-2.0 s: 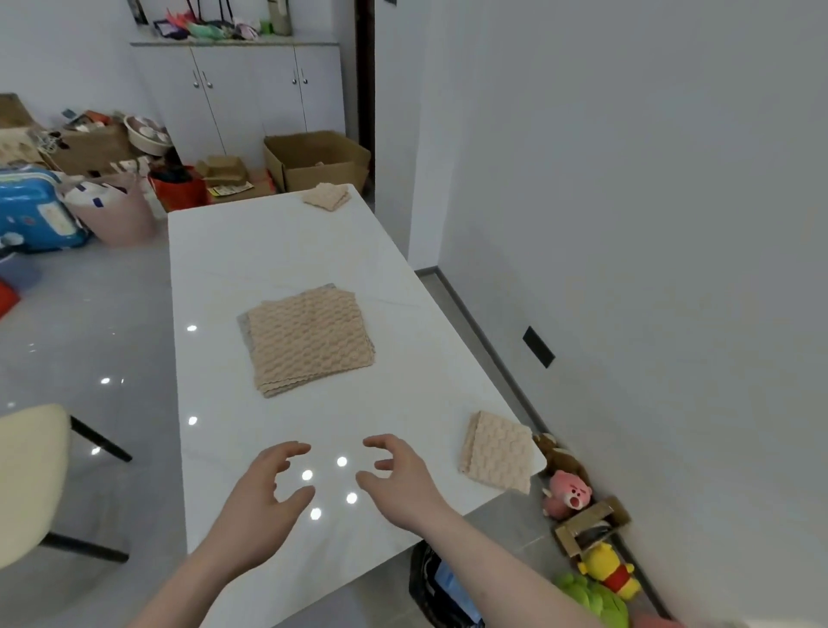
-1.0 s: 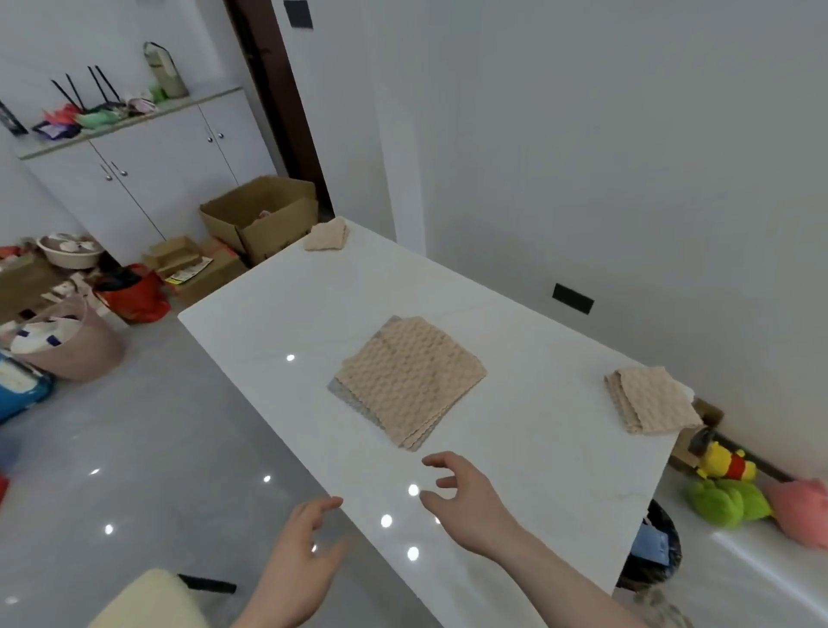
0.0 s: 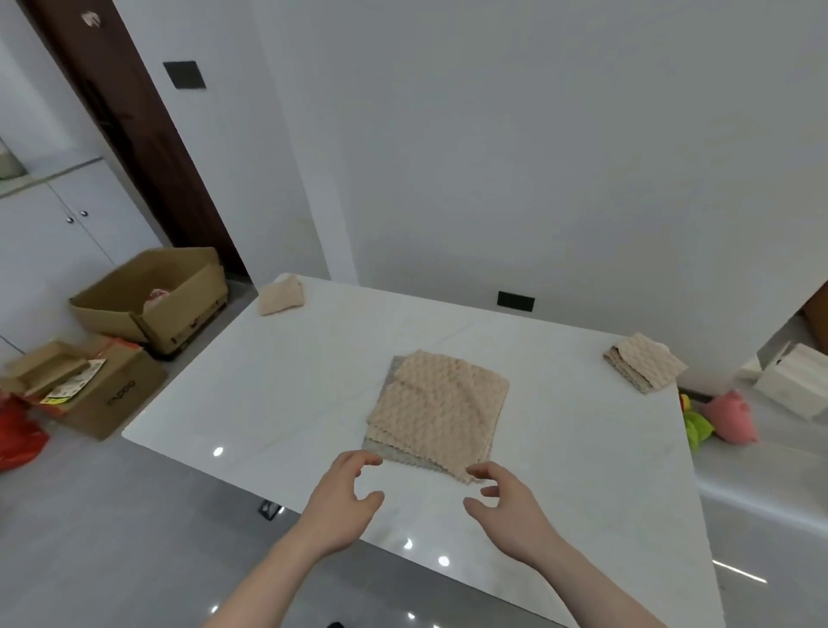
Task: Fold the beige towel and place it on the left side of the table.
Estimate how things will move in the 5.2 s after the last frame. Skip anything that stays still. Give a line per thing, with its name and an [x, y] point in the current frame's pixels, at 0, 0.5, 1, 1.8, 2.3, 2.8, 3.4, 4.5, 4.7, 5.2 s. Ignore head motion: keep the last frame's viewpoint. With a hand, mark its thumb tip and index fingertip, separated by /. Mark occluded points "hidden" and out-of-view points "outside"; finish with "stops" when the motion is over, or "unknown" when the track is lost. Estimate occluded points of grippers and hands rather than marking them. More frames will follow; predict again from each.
beige textured towel: [440, 410] [440, 410] [440, 410] [437, 408] [439, 403] [432, 395] [372, 446] [394, 445] [390, 450] [373, 474]
left hand: [379, 491]/[384, 460] [327, 442]/[342, 423] [375, 428]/[390, 415] [375, 428]/[385, 425] [373, 420]/[378, 423] [363, 398]/[369, 398] [267, 405]/[269, 410] [325, 397]/[326, 400] [321, 408]/[323, 411] [299, 466]/[299, 470]
right hand: [469, 497]/[467, 469] [408, 462]/[416, 442] [435, 462]/[444, 444] [440, 462]/[435, 452] [448, 461]/[446, 454] [454, 442]/[446, 433] [394, 453]/[392, 453] [427, 420]/[425, 423] [422, 434]/[418, 437] [401, 512]/[395, 514]

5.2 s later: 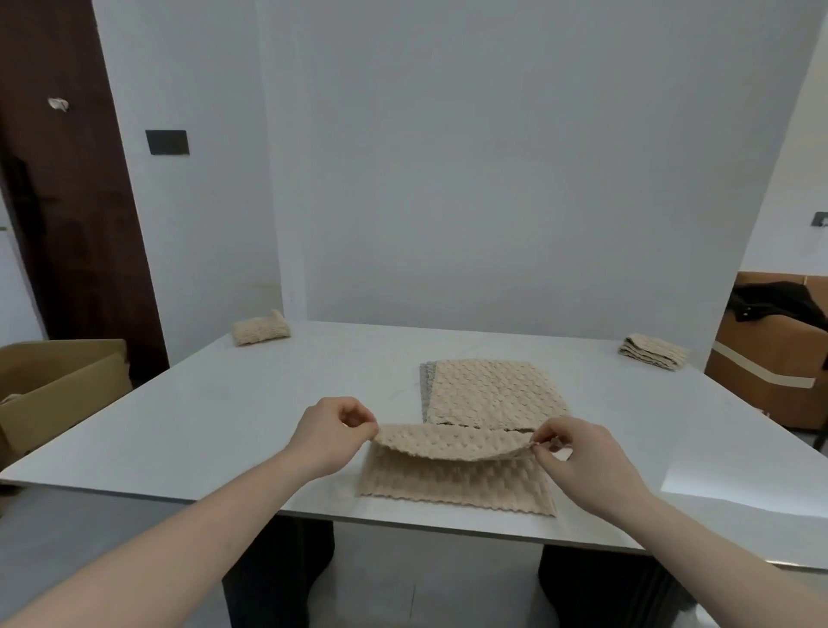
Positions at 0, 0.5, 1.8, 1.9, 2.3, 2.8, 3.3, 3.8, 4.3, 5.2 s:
beige textured towel: [455, 456] [455, 468] [479, 473] [471, 471] [471, 468] [448, 454] [419, 462] [424, 458] stops
left hand: [374, 426]/[375, 430] [369, 479]/[368, 483] [431, 424]/[430, 406] [399, 426]/[393, 410] [395, 441]/[388, 427] [395, 441]/[385, 423] [383, 428]/[389, 435] [389, 442]/[379, 457] [392, 433]/[383, 432] [400, 441]/[393, 437]
right hand: [539, 449]/[535, 452] [540, 507]/[540, 515] [534, 448]/[542, 454] [537, 442]/[547, 451] [533, 432]/[542, 439] [468, 386]/[478, 391] [414, 413]/[417, 409] [454, 454]/[459, 446] [454, 449]/[463, 448] [454, 458]/[464, 451]

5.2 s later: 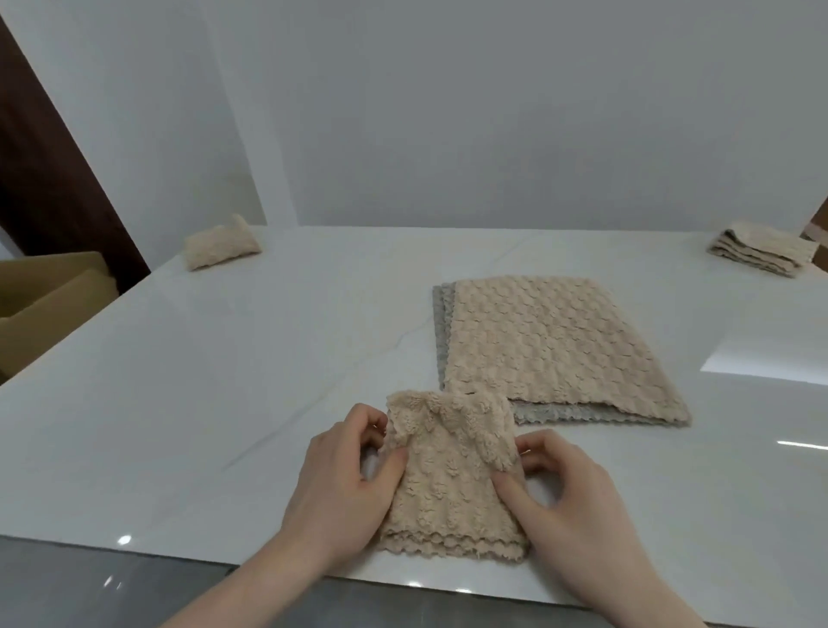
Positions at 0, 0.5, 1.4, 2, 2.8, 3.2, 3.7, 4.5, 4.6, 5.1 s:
beige textured towel: [452, 473] [478, 496] [207, 422] [57, 353] [20, 321] [37, 326] [115, 306] [148, 312] [139, 305] [136, 305]
left hand: [405, 444]/[394, 437] [419, 441]/[417, 431] [8, 380]/[12, 333] outside outside outside [62, 259]/[72, 253] [31, 293]/[98, 287] [22, 285]/[89, 277] outside
right hand: [491, 478]/[506, 461] [544, 473]/[550, 461] [204, 333]/[225, 328] [11, 269]/[38, 269] outside outside/[7, 281] [75, 260]/[94, 267] [67, 302]/[112, 297] [55, 292]/[100, 287] outside

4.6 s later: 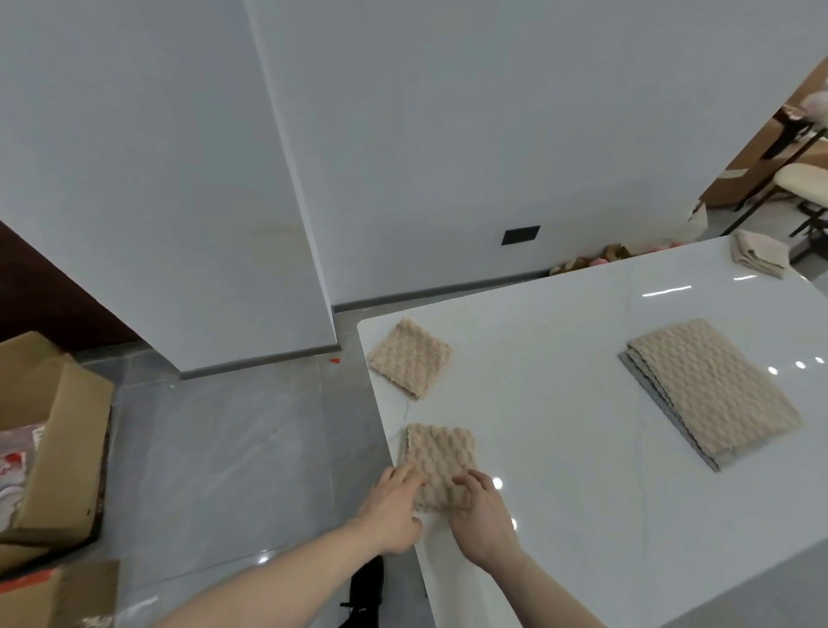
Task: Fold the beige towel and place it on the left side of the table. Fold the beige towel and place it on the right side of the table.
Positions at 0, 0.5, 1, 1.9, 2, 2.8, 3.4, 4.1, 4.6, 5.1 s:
beige textured towel: [712, 387] [712, 387] [712, 387] [712, 387] [712, 387] [712, 387] [712, 387] [719, 385] [717, 380] [731, 386]
left hand: [410, 516]/[423, 473] [488, 589]/[485, 537] outside/[557, 579] outside outside/[818, 565] outside [735, 441]/[723, 422] [734, 446]/[726, 429] [724, 442]/[722, 434] [736, 452]/[740, 439]
right hand: [459, 511]/[455, 481] [557, 583]/[545, 537] outside/[650, 582] outside outside outside [772, 436]/[758, 418] [783, 436]/[773, 423] [786, 421]/[780, 421] [816, 416]/[814, 416]

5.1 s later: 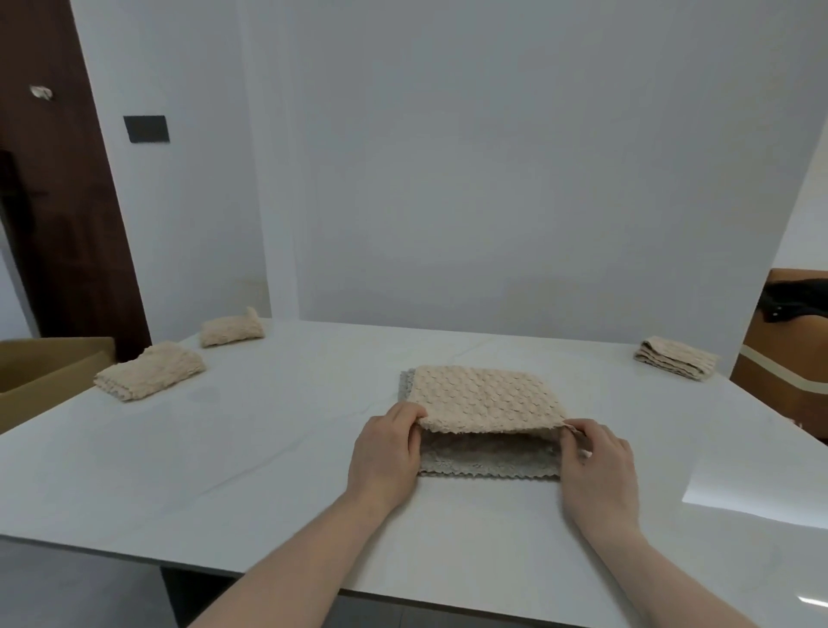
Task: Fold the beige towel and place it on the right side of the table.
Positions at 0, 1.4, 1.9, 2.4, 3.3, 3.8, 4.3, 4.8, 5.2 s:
beige textured towel: [488, 400] [462, 484] [459, 475] [458, 473] [457, 509] [471, 514] [468, 509] [464, 509] [453, 510]
left hand: [411, 428]/[424, 416] [360, 346]/[340, 374] [375, 360]/[371, 384] [374, 384]/[378, 386] [360, 534]/[357, 532] [430, 520]/[424, 492] [493, 532]/[472, 464] [492, 534]/[473, 468] [358, 464]/[346, 437]
right hand: [569, 437]/[559, 430] [552, 351]/[551, 353] [533, 376]/[528, 376] [542, 400]/[529, 399] [571, 564]/[556, 561] [538, 519]/[537, 520] [527, 501]/[553, 457] [544, 493]/[570, 463] [546, 499]/[555, 505]

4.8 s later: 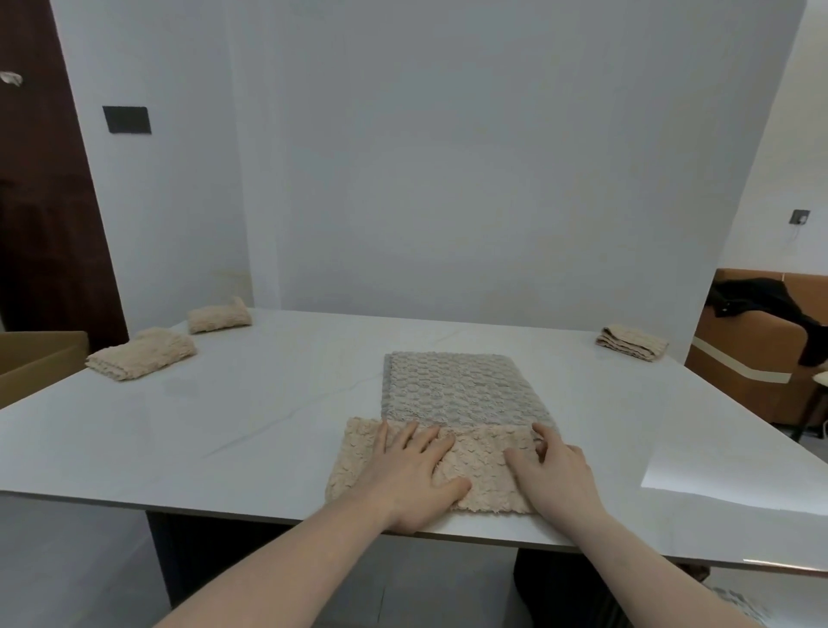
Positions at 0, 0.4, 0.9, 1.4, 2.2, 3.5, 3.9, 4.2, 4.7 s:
beige textured towel: [444, 466] [434, 467] [437, 463] [389, 462] [390, 459] [388, 453] [438, 378] [527, 340] [659, 313]
left hand: [468, 476]/[452, 428] [351, 424]/[338, 405] [358, 439]/[348, 424] [348, 433]/[348, 424] [364, 426]/[347, 438] [361, 433]/[360, 428] [393, 367]/[386, 364] [479, 345]/[469, 320] [615, 304]/[597, 293]
right hand: [512, 445]/[535, 422] [514, 450]/[522, 456] [498, 428]/[524, 403] [375, 406]/[391, 374] [435, 438]/[443, 457] [418, 458]/[431, 463] [480, 380]/[482, 385] [568, 335]/[561, 340] [693, 310]/[686, 319]

